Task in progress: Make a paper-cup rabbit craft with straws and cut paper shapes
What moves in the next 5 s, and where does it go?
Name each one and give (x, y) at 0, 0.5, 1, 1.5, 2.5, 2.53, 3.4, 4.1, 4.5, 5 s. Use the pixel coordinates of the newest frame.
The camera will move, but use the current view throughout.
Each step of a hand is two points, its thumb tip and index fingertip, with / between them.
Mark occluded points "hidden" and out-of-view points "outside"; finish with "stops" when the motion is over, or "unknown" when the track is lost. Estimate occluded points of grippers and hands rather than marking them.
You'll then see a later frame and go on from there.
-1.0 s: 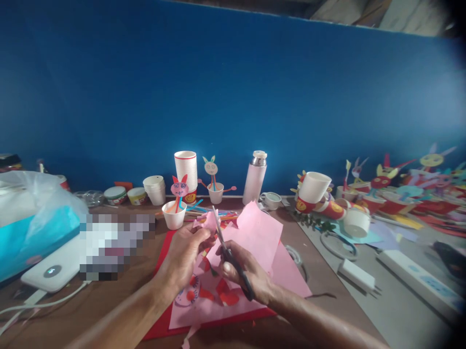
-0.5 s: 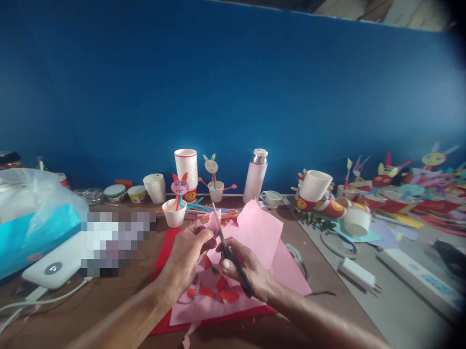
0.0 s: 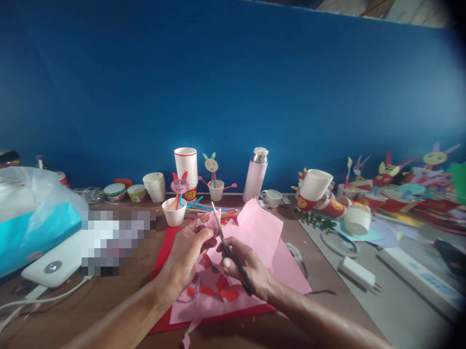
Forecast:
black-handled scissors: (226, 249) (227, 248) (227, 249) (229, 251) (229, 252) (229, 252) (248, 224) (238, 239) (249, 230) (242, 232)
small pink paper piece: (214, 220) (214, 219) (215, 220) (215, 222) (215, 226) (215, 227) (221, 243) (225, 258) (234, 243) (221, 229)
right hand: (222, 263)/(220, 254) (223, 263)/(221, 256) (224, 264)/(223, 257) (226, 266)/(223, 259) (229, 270)/(226, 264) (229, 270)/(227, 264) (244, 241)/(241, 230) (227, 263)/(230, 243) (238, 246)/(241, 231) (233, 249)/(235, 236)

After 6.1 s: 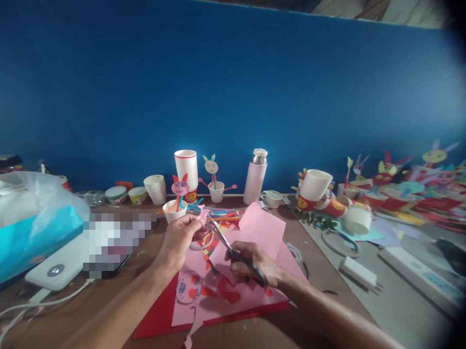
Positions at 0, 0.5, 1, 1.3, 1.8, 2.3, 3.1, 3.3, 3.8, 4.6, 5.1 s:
black-handled scissors: (232, 253) (233, 252) (234, 251) (233, 251) (233, 250) (234, 252) (235, 254) (235, 254) (240, 244) (237, 244) (250, 230)
small pink paper piece: (204, 216) (209, 216) (213, 224) (217, 227) (219, 231) (221, 232) (220, 238) (220, 238) (218, 239) (228, 260) (237, 243)
left hand: (205, 219)/(205, 225) (206, 220)/(205, 224) (212, 228)/(212, 232) (216, 231)/(216, 235) (218, 234)/(218, 235) (219, 234)/(219, 236) (217, 237)/(218, 240) (217, 239)/(217, 242) (218, 240)/(216, 244) (230, 269)/(230, 277) (237, 246)/(235, 254)
right hand: (232, 268)/(229, 263) (233, 268)/(230, 262) (231, 265)/(230, 260) (230, 265)/(230, 258) (229, 265)/(230, 259) (229, 266)/(231, 260) (233, 269)/(231, 264) (232, 270)/(231, 264) (238, 257)/(235, 251) (232, 271)/(231, 247) (238, 244)/(243, 232)

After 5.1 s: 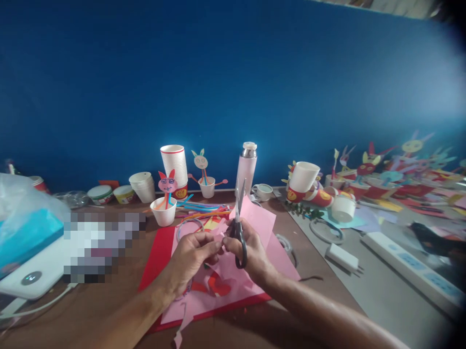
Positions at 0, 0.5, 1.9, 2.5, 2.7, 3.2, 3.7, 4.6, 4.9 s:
black-handled scissors: (237, 225) (231, 229) (218, 246) (218, 246) (218, 245) (219, 246) (220, 247) (219, 252) (219, 252)
small pink paper piece: (224, 238) (214, 236) (209, 227) (208, 229) (208, 229) (208, 230) (207, 231) (201, 236) (199, 237)
left hand: (224, 241)/(223, 250) (213, 237)/(213, 244) (206, 230)/(206, 231) (208, 230)/(205, 235) (208, 230)/(204, 235) (208, 230)/(204, 234) (204, 231)/(203, 234) (200, 235)/(200, 236) (198, 237)/(199, 239)
right hand: (225, 240)/(230, 227) (221, 241)/(224, 234) (214, 259)/(213, 253) (213, 259)/(213, 253) (213, 259)/(213, 253) (215, 260)/(214, 253) (215, 260)/(216, 256) (215, 267)/(216, 262) (215, 268)/(216, 262)

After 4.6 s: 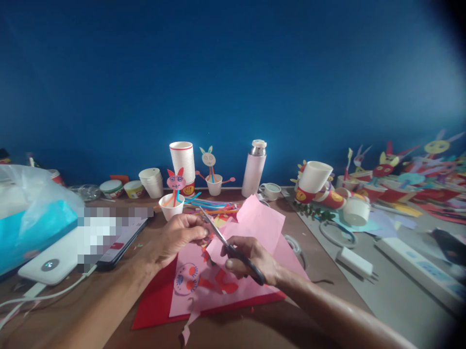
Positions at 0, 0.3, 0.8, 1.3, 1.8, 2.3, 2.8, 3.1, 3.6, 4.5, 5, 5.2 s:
black-handled scissors: (229, 249) (229, 250) (230, 251) (239, 227) (233, 238) (248, 224) (244, 224) (237, 233) (230, 243) (232, 239) (229, 243) (229, 243)
small pink paper piece: (210, 233) (209, 233) (209, 235) (214, 245) (225, 258) (232, 241) (226, 234) (222, 229) (215, 224) stops
left hand: (210, 232)/(210, 233) (208, 234)/(208, 235) (207, 236)/(210, 235) (213, 250)/(213, 253) (223, 266)/(224, 269) (236, 242)/(235, 249) (228, 235)/(227, 243) (220, 228)/(219, 237) (213, 224)/(216, 229) (216, 224)/(217, 230) stops
right hand: (225, 265)/(225, 259) (225, 266)/(225, 259) (228, 269)/(227, 261) (235, 246)/(232, 241) (227, 265)/(228, 245) (236, 240)/(240, 226) (233, 240)/(235, 229) (233, 249)/(231, 242) (228, 265)/(225, 253) (232, 254)/(226, 250) (227, 264)/(224, 253) (227, 263)/(223, 253)

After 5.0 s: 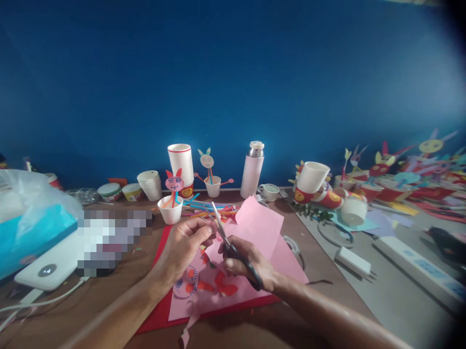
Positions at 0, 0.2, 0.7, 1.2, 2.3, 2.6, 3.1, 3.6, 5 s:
black-handled scissors: (227, 245) (227, 245) (228, 245) (228, 246) (227, 253) (229, 250) (236, 235) (243, 226) (228, 245)
small pink paper piece: (215, 227) (215, 228) (216, 230) (215, 231) (208, 236) (209, 235) (225, 256) (225, 236) (216, 226)
left hand: (215, 227)/(215, 230) (215, 228)/(216, 231) (216, 229)/(217, 231) (214, 230)/(216, 233) (208, 234)/(208, 239) (208, 234)/(208, 240) (223, 260)/(222, 267) (222, 240)/(226, 251) (214, 226)/(213, 230)
right hand: (226, 266)/(223, 255) (226, 265)/(222, 254) (225, 264)/(222, 255) (226, 264)/(224, 256) (221, 272)/(224, 263) (225, 263)/(226, 258) (227, 262)/(230, 244) (235, 249)/(235, 236) (226, 262)/(222, 256)

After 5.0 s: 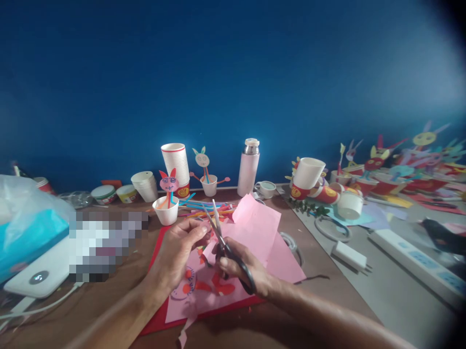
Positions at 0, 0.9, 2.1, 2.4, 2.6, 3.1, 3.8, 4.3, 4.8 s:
black-handled scissors: (223, 245) (221, 248) (221, 248) (222, 248) (222, 248) (223, 247) (235, 228) (236, 227) (242, 221)
small pink paper piece: (210, 226) (213, 229) (212, 231) (212, 231) (212, 231) (211, 231) (225, 251) (226, 250) (226, 242)
left hand: (208, 227)/(208, 230) (211, 229)/(212, 230) (211, 230)/(210, 236) (211, 230)/(209, 234) (210, 230)/(208, 235) (209, 228)/(208, 233) (230, 255)/(225, 263) (228, 254)/(228, 258) (228, 248)/(230, 248)
right hand: (220, 263)/(217, 256) (215, 267)/(215, 256) (217, 267)/(217, 257) (217, 266)/(219, 258) (216, 266)/(219, 258) (218, 259)/(220, 255) (231, 255)/(229, 237) (230, 250)/(227, 235) (231, 240)/(233, 227)

